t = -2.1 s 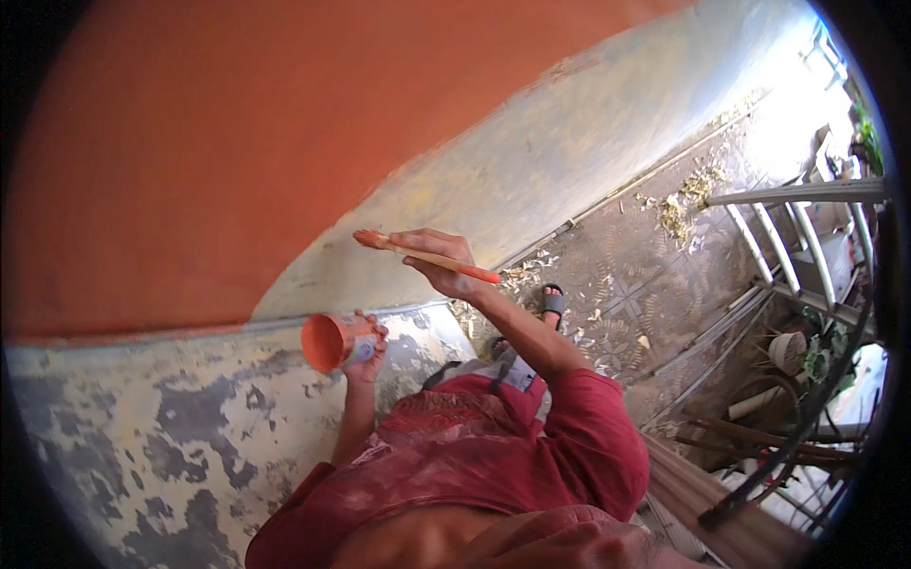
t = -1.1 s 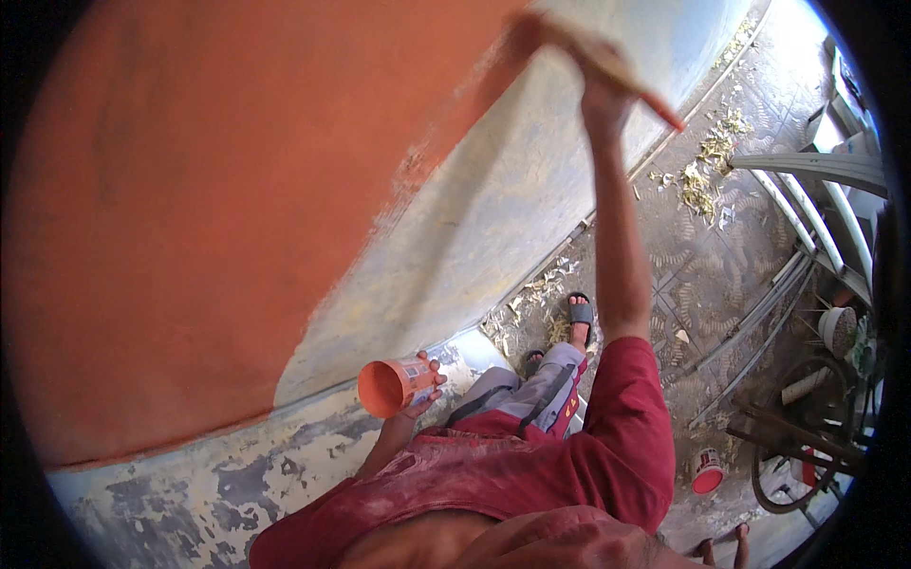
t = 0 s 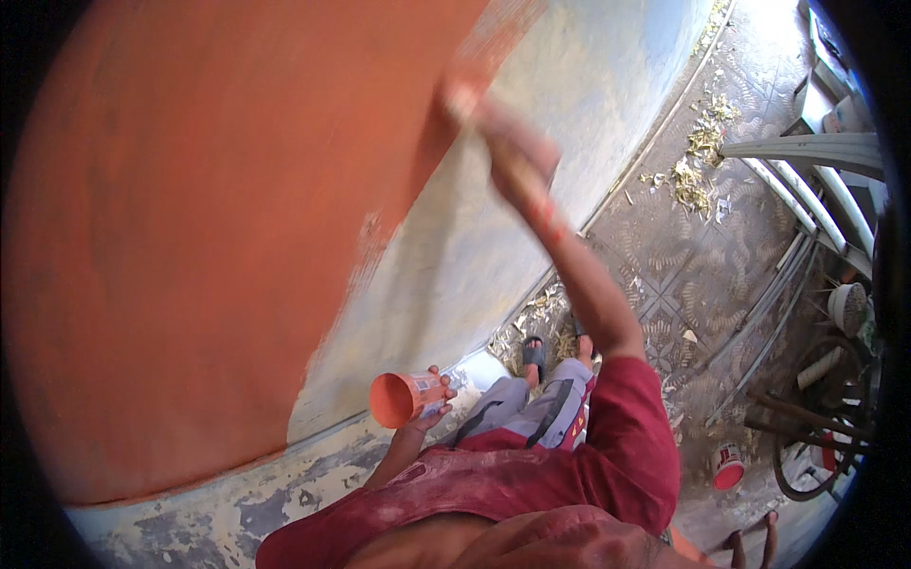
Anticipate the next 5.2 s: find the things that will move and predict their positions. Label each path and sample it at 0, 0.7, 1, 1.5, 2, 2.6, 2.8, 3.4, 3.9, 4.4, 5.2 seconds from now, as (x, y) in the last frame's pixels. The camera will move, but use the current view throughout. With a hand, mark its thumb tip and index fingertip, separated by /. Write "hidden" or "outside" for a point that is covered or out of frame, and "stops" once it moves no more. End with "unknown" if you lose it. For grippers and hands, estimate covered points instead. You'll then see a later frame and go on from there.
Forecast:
wooden paintbrush with orange tip: (507, 154) (527, 109) (556, 52) (433, 281) (582, 115) (437, 254) (520, 200) (495, 200) (355, 415) (421, 313) (370, 346)
plastic cup of orange paint: (407, 398) (404, 393) (407, 388) (399, 405) (399, 438) (407, 475) (409, 482) (409, 484) (409, 485) (418, 485) (424, 494)
left hand: (406, 382)/(434, 370) (403, 378)/(431, 367) (409, 369)/(436, 356) (401, 390)/(424, 378) (401, 424)/(419, 411) (407, 462)/(418, 449) (409, 471)/(420, 457) (407, 473)/(420, 458) (410, 474)/(419, 461) (418, 475)/(427, 460) (421, 486)/(429, 471)
right hand: (492, 128)/(480, 114) (523, 92)/(502, 76) (539, 61)/(534, 47) (427, 273)/(409, 254) (554, 106)/(557, 97) (424, 257)/(411, 243) (481, 201)/(479, 184) (471, 204)/(470, 192) (357, 410)/(339, 408) (398, 314)/(404, 295) (368, 355)/(371, 346)

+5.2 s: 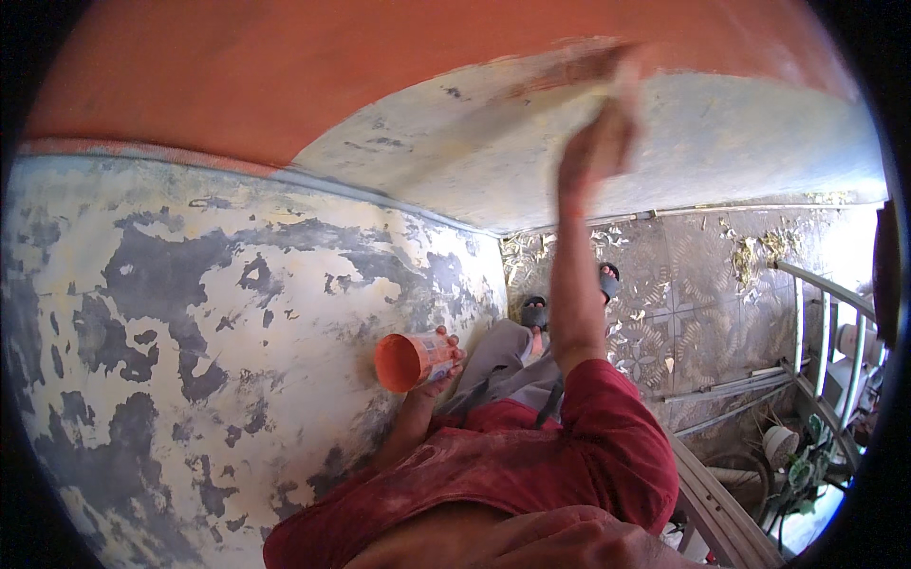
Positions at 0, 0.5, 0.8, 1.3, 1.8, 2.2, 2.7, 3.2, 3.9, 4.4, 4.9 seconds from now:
wooden paintbrush with orange tip: (623, 107) (662, 127) (509, 136) (707, 145) (363, 201) (644, 128) (399, 175) (651, 99) (748, 175) (757, 155) (758, 148)
plastic cup of orange paint: (413, 360) (414, 360) (413, 363) (418, 364) (416, 365) (423, 371) (397, 387) (400, 323) (497, 243) (498, 179) (592, 175)
left hand: (416, 345)/(441, 330) (416, 344)/(442, 330) (413, 345)/(441, 331) (417, 346)/(445, 332) (413, 349)/(439, 333) (421, 357)/(445, 336) (397, 368)/(417, 349) (409, 303)/(435, 281) (509, 228)/(548, 214) (517, 164)/(556, 162) (601, 160)/(633, 159)
right hand: (607, 113)/(621, 109) (634, 111)/(641, 111) (513, 119)/(522, 109) (675, 114)/(686, 119) (374, 203)/(357, 191) (611, 118)/(630, 125) (384, 173)/(385, 155) (653, 94)/(659, 83) (743, 164)/(739, 162) (777, 153)/(763, 136) (759, 162)/(756, 137)

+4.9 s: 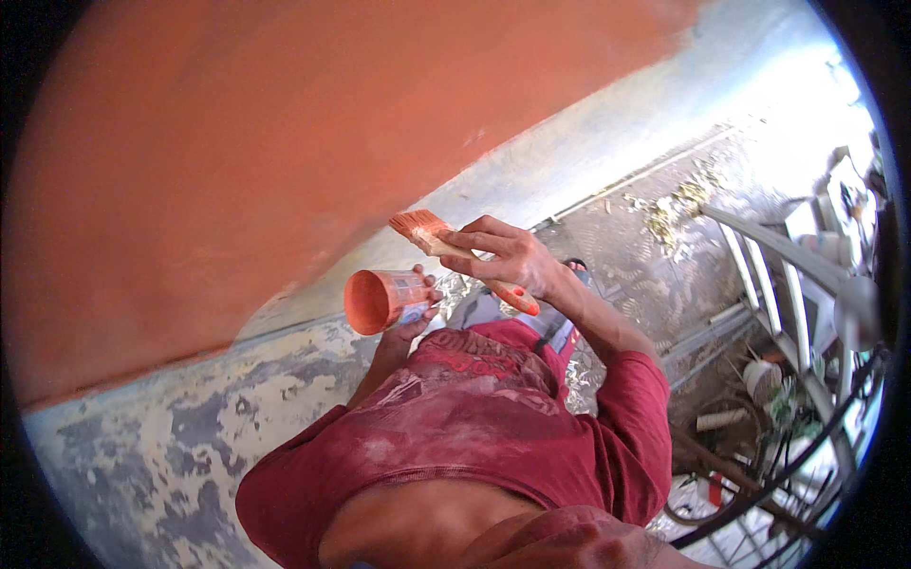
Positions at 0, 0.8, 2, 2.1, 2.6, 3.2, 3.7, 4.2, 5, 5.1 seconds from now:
wooden paintbrush with orange tip: (463, 259) (582, 158) (599, 158) (581, 159) (445, 243) (316, 304) (242, 386) (269, 379) (265, 358) (264, 356)
plastic cup of orange paint: (384, 300) (371, 303) (448, 260) (444, 265) (393, 314) (334, 355) (315, 371) (337, 357) (326, 349) (322, 343)
left hand: (390, 284)/(418, 268) (377, 285)/(404, 270) (421, 267)/(445, 238) (418, 275)/(441, 245) (373, 333)/(380, 302) (321, 373)/(324, 347) (293, 375)/(296, 350) (314, 363)/(314, 336) (300, 368)/(310, 331) (302, 363)/(309, 330)
right hand: (470, 268)/(452, 257) (576, 157)/(576, 150) (608, 164)/(605, 150) (593, 165)/(586, 152) (462, 251)/(439, 230) (313, 283)/(309, 282) (238, 386)/(238, 384) (267, 387)/(271, 380) (255, 351)/(261, 352) (255, 349)/(261, 350)

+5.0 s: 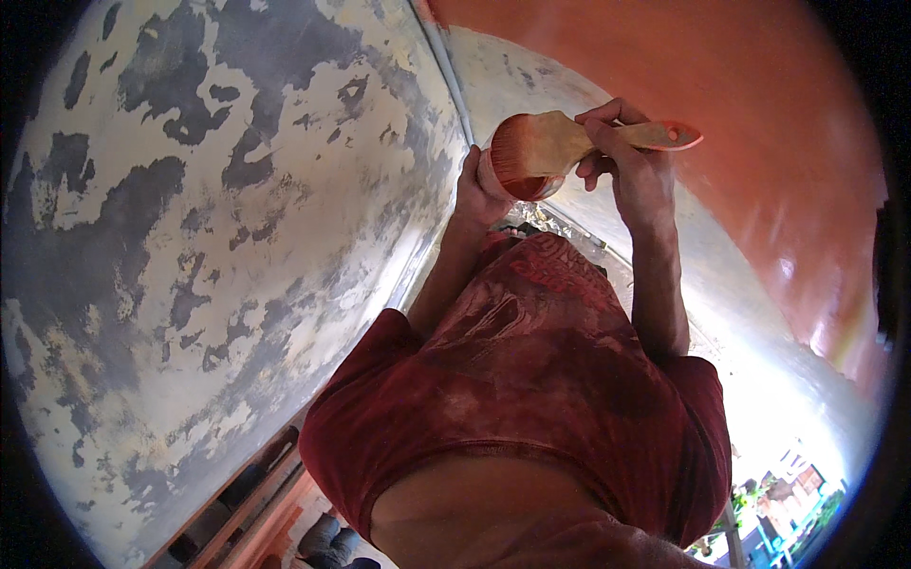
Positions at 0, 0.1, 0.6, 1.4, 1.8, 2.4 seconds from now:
wooden paintbrush with orange tip: (587, 139) (595, 142) (626, 166) (639, 208) (682, 220) (706, 260)
plastic cup of orange paint: (518, 165) (523, 157) (511, 152) (553, 163) (563, 168) (580, 193)
left hand: (464, 142)/(512, 128) (471, 140)/(520, 128) (467, 138)/(519, 132) (505, 131)/(549, 129) (522, 135)/(570, 142) (569, 173)/(602, 190)
right hand: (596, 123)/(585, 126) (607, 127)/(593, 128) (634, 158)/(628, 154) (624, 202)/(633, 186) (699, 226)/(698, 203) (727, 278)/(715, 237)

